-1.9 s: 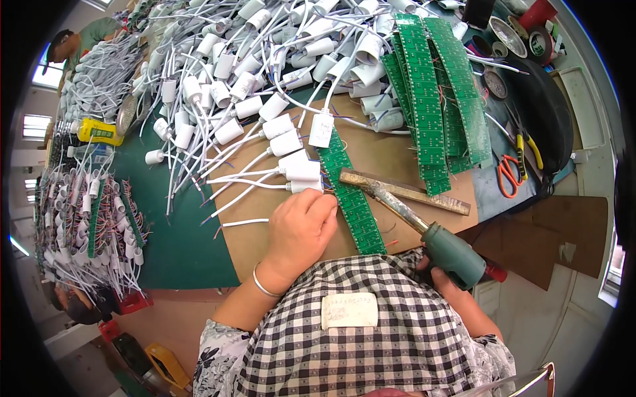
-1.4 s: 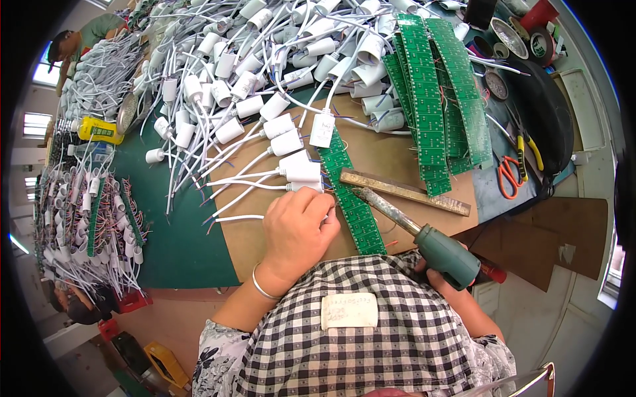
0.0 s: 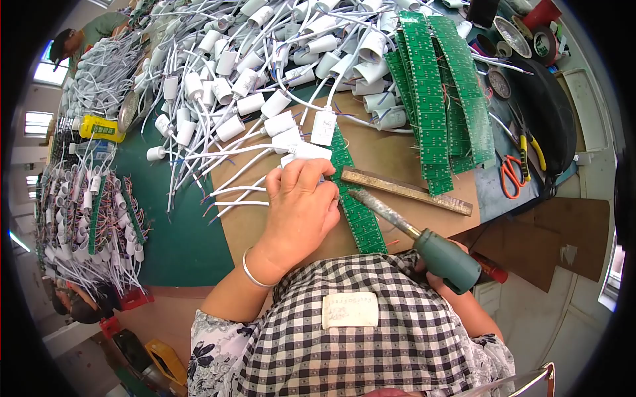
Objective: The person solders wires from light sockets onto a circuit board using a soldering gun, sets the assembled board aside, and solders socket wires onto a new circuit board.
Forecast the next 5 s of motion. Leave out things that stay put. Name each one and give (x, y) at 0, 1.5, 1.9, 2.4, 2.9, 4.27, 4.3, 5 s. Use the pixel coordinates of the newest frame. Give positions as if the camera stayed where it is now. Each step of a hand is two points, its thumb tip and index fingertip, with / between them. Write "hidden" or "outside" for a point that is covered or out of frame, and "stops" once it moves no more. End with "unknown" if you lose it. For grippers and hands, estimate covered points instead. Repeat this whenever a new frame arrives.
green soldering gun: (445, 259) (443, 257) (461, 217) (402, 178) (451, 217) (445, 260) (448, 260) (455, 247)
left hand: (329, 204)/(329, 200) (328, 209)/(329, 205) (327, 206)/(327, 202) (330, 204)/(331, 197) (332, 207)/(333, 198) (329, 210)/(330, 206) (329, 212)/(330, 207) (199, 124)/(180, 118)
right hand: (415, 270)/(416, 254) (422, 267)/(423, 249) (442, 244)/(430, 196) (387, 218)/(373, 163) (421, 241)/(407, 200) (424, 270)/(424, 251) (424, 271)/(425, 253) (432, 267)/(436, 237)

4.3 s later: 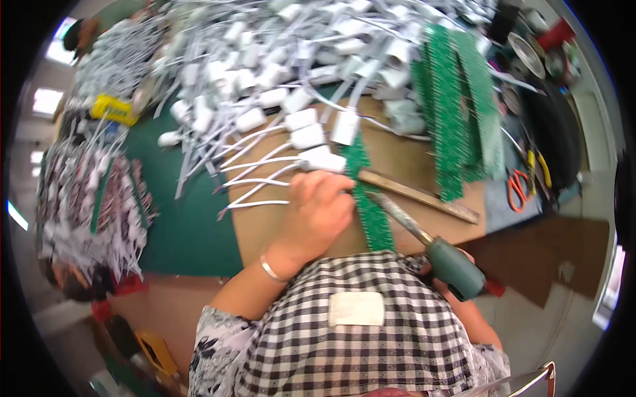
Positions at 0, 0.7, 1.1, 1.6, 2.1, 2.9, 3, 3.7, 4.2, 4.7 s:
green soldering gun: (453, 267) (460, 255) (485, 262) (411, 218) (442, 203) (457, 272) (452, 273) (445, 277) (453, 274) (451, 272)
white light socket with cord: hidden (216, 107) (293, 177) (342, 243) (306, 228) (328, 221) stops
left hand: (345, 210)/(348, 205) (222, 110)/(203, 102) (306, 199)/(287, 172) (370, 247)/(369, 240) (333, 231)/(333, 226) (352, 212)/(347, 216) stops
right hand: (430, 276)/(432, 258) (438, 273)/(443, 245) (468, 283)/(457, 246) (383, 254)/(390, 230) (396, 233)/(392, 221) (432, 282)/(435, 258) (429, 284)/(432, 257) (424, 284)/(432, 261) (434, 288)/(435, 253) (429, 280)/(430, 256)

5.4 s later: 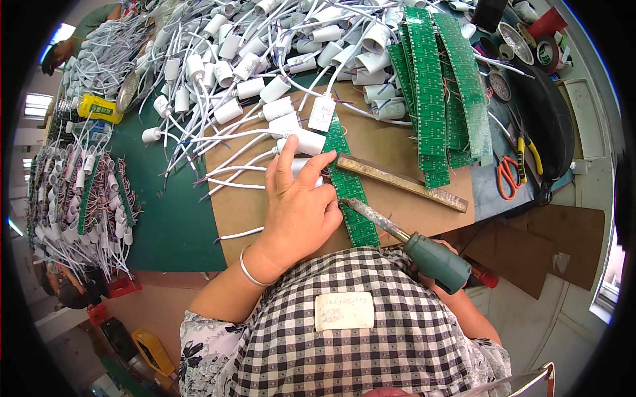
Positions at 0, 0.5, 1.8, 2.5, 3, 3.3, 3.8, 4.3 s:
green soldering gun: (436, 261) (452, 260) (472, 238) (480, 239) (482, 242) (474, 246) (461, 258) (446, 271)
white light socket with cord: (308, 216) (308, 216) (324, 203) (326, 188) stops
white light socket with cord: hidden hidden hidden hidden (233, 50) (230, 150) (316, 227) (322, 222)
left hand: (329, 203)/(325, 202) (328, 202)/(325, 202) (297, 208)/(308, 192) (261, 52)/(266, 47) (243, 57)/(241, 46) (245, 164)/(242, 131) (331, 225)/(330, 220) (335, 220)/(332, 219)
right hand: (415, 269)/(413, 250) (422, 269)/(422, 250) (445, 254)/(439, 229) (452, 253)/(453, 229) (454, 252)/(453, 230) (448, 261)/(445, 235) (439, 277)/(430, 249) (422, 280)/(421, 262)

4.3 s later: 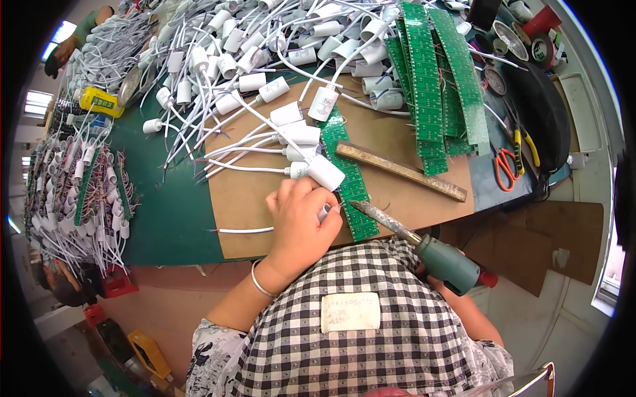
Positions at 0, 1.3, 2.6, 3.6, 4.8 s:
green soldering gun: (446, 263) (439, 259) (441, 255) (452, 252) (484, 242)
white light socket with cord: (321, 212) (322, 211) (322, 211) (322, 211) (347, 187)
left hand: (335, 211)/(331, 209) (333, 212)/(330, 208) (333, 210)/(330, 209) (332, 209)/(329, 208) (330, 173)/(347, 161)
right hand: (422, 273)/(421, 254) (415, 269)/(416, 249) (417, 266)/(416, 250) (432, 267)/(423, 234) (462, 256)/(459, 221)

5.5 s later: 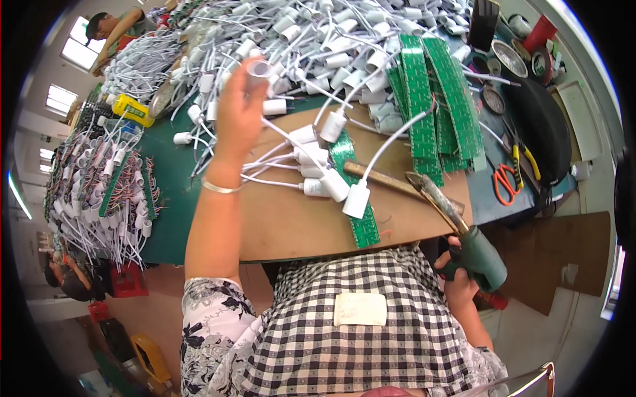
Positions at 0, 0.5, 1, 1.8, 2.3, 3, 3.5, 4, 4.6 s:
green soldering gun: (481, 257) (461, 276) (452, 281) (448, 281) (450, 281) (452, 279) (448, 276) (458, 276) (453, 278)
white light socket with cord: (257, 73) (326, 234) (334, 232) stops
left hand: (265, 83)/(261, 61) (338, 235)/(336, 229) (345, 232)/(343, 229) stops
right hand: (459, 270)/(452, 237) (443, 291)/(435, 263) (430, 294)/(430, 273) (428, 292)/(426, 277) (428, 289)/(426, 279) (431, 288)/(430, 273) (426, 285)/(424, 273) (434, 287)/(432, 273) (431, 288)/(429, 270)

